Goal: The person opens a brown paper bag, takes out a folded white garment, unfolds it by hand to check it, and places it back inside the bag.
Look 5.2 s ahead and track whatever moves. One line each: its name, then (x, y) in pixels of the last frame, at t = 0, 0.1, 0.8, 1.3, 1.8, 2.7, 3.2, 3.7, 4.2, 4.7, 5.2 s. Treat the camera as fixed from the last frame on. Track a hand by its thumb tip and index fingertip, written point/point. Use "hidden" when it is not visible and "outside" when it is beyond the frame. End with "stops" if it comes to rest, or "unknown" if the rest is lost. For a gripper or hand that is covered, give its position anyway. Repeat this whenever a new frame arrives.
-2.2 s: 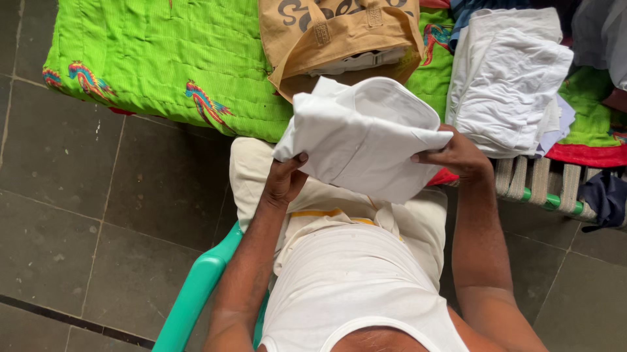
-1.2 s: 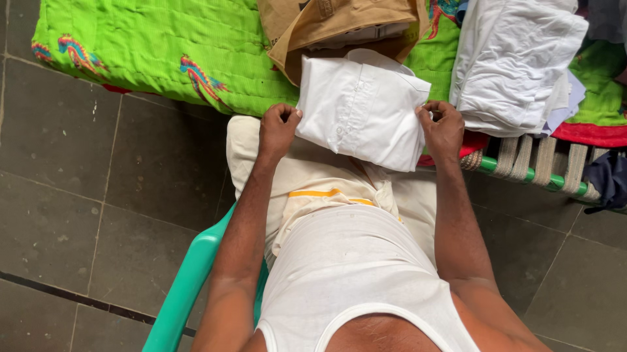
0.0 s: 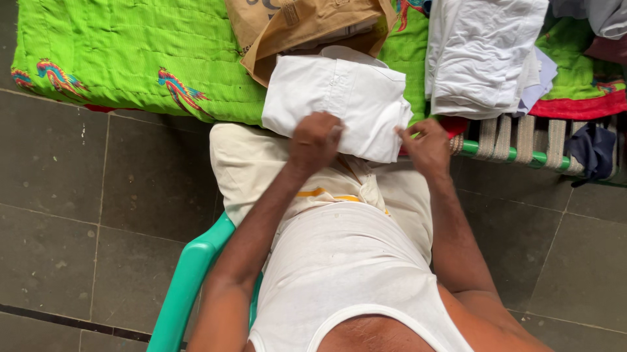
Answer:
left hand: (342, 127)/(340, 126) (360, 143)/(359, 134) (361, 139)/(363, 124) (328, 105)/(311, 91) (301, 84)/(290, 86) (287, 79)/(285, 74) (282, 53)/(283, 67) (279, 47)/(276, 50) (303, 73)/(293, 59) (301, 105)/(291, 86) (344, 129)/(339, 109)
right hand: (396, 132)/(409, 137) (388, 141)/(399, 144) (392, 137)/(395, 138) (394, 104)/(407, 88) (399, 88)/(406, 77) (376, 69)/(385, 50) (397, 65)/(400, 58) (368, 73)/(372, 57) (348, 90)/(358, 63) (398, 90)/(401, 73) (403, 114)/(408, 107)

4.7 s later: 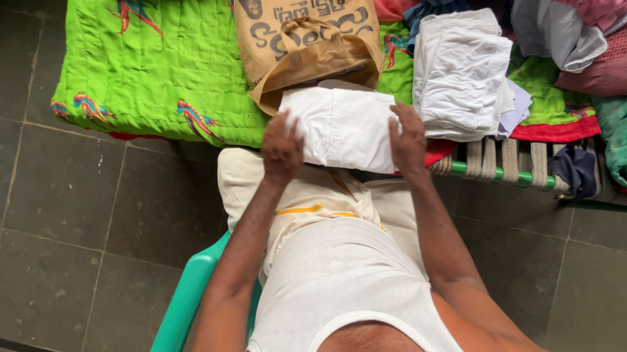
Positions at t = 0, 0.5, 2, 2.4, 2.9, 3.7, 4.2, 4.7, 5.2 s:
left hand: (303, 134)/(295, 118) (342, 155)/(337, 137) (330, 145)/(320, 130) (324, 147)/(320, 133) (328, 158)/(319, 142) (295, 130)/(281, 121) (302, 118)/(285, 108) (295, 107)/(279, 93) (348, 125)/(340, 101)
right hand: (389, 121)/(391, 107) (395, 141)/(399, 136) (386, 159)/(396, 163) (391, 161)/(397, 161) (354, 144)/(359, 123) (341, 127)/(346, 103) (341, 121)/(347, 99) stops

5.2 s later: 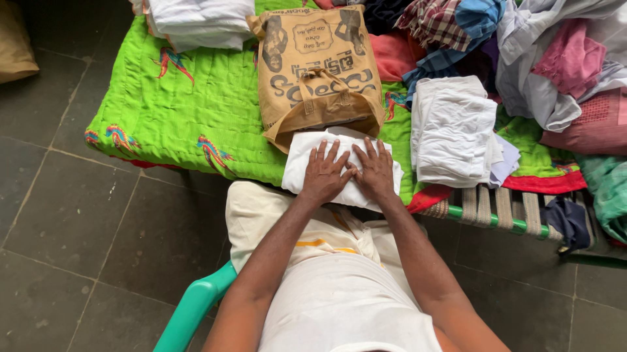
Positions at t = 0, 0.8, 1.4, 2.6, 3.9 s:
left hand: (354, 171)/(348, 150) (295, 180)/(281, 174) (289, 166)/(290, 172) (341, 184)/(337, 183) (344, 186)/(338, 180)
right hand: (349, 167)/(354, 145) (352, 174)/(357, 153) (342, 177)/(346, 154) (344, 171)/(348, 150) (367, 162)/(370, 145)

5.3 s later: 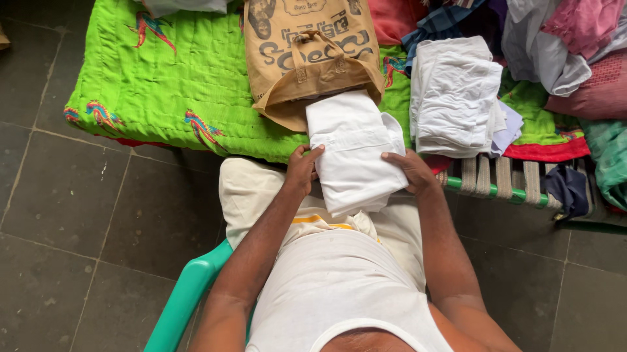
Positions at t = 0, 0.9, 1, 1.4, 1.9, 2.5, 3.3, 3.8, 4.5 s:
folded white shirt: (355, 152) (352, 143) (357, 141) (359, 136) (357, 137) (352, 139) (355, 133) stops
left hand: (321, 147)/(316, 146) (312, 130)/(310, 134) (313, 130)/(311, 134) (305, 108)/(302, 109) (301, 107)/(301, 107) (309, 126)/(290, 123) (345, 143)/(345, 147) stops
right hand: (383, 155)/(378, 151) (375, 145)/(397, 126) (349, 169)/(363, 165) (341, 186)/(346, 181) (340, 186)/(347, 184) (346, 161)/(354, 147) (367, 137)/(373, 119) (383, 193)/(384, 189) (373, 197)/(371, 192)

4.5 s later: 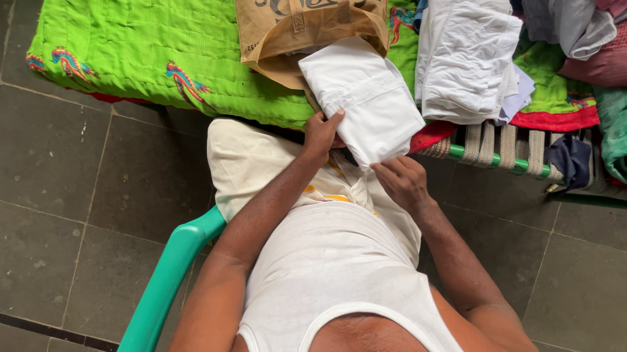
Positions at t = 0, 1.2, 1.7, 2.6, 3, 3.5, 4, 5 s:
folded white shirt: (362, 101) (368, 101) (367, 100) (367, 98) (368, 98) (370, 95) (364, 95) (371, 85)
left hand: (343, 111)/(340, 115) (322, 105)/(325, 104) (330, 111)/(335, 93) (332, 102)/(326, 97) (336, 101)/(328, 100) (331, 93)/(322, 96) (337, 85)/(330, 89) (367, 93)/(356, 78)
right hand: (375, 171)/(374, 166) (370, 117)/(376, 99) (369, 120)/(374, 101) (368, 117)/(373, 98) (369, 118)/(373, 100) (362, 101)/(371, 76) (365, 95)/(375, 71) (395, 86)/(417, 51)

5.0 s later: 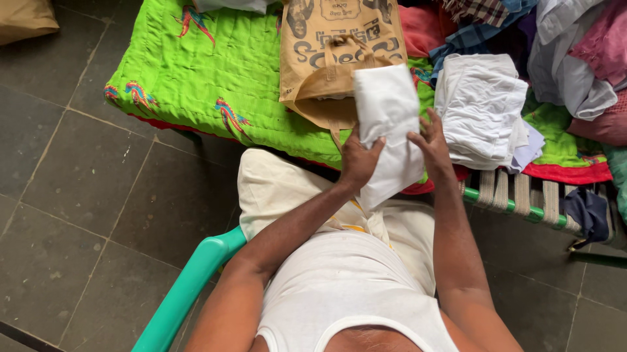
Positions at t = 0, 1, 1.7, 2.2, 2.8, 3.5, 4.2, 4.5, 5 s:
folded white shirt: (388, 133) (365, 138) (364, 156) (366, 157) (377, 142) (365, 152) (375, 154) (372, 160) (371, 162)
left hand: (384, 138)/(374, 126) (341, 130)/(341, 118) (338, 138)/(348, 140) (342, 147)/(353, 142) (347, 147)/(348, 128) (340, 161)/(334, 141) (332, 139)/(336, 137) (335, 140)/(335, 135) (325, 102)/(317, 76)
right hand: (409, 135)/(429, 109) (393, 148)/(388, 132) (405, 142)/(384, 141) (422, 151)/(388, 146) (446, 145)/(406, 129) (385, 165)/(383, 152) (397, 162)/(389, 151) (398, 164)/(388, 156) (396, 165)/(386, 156)

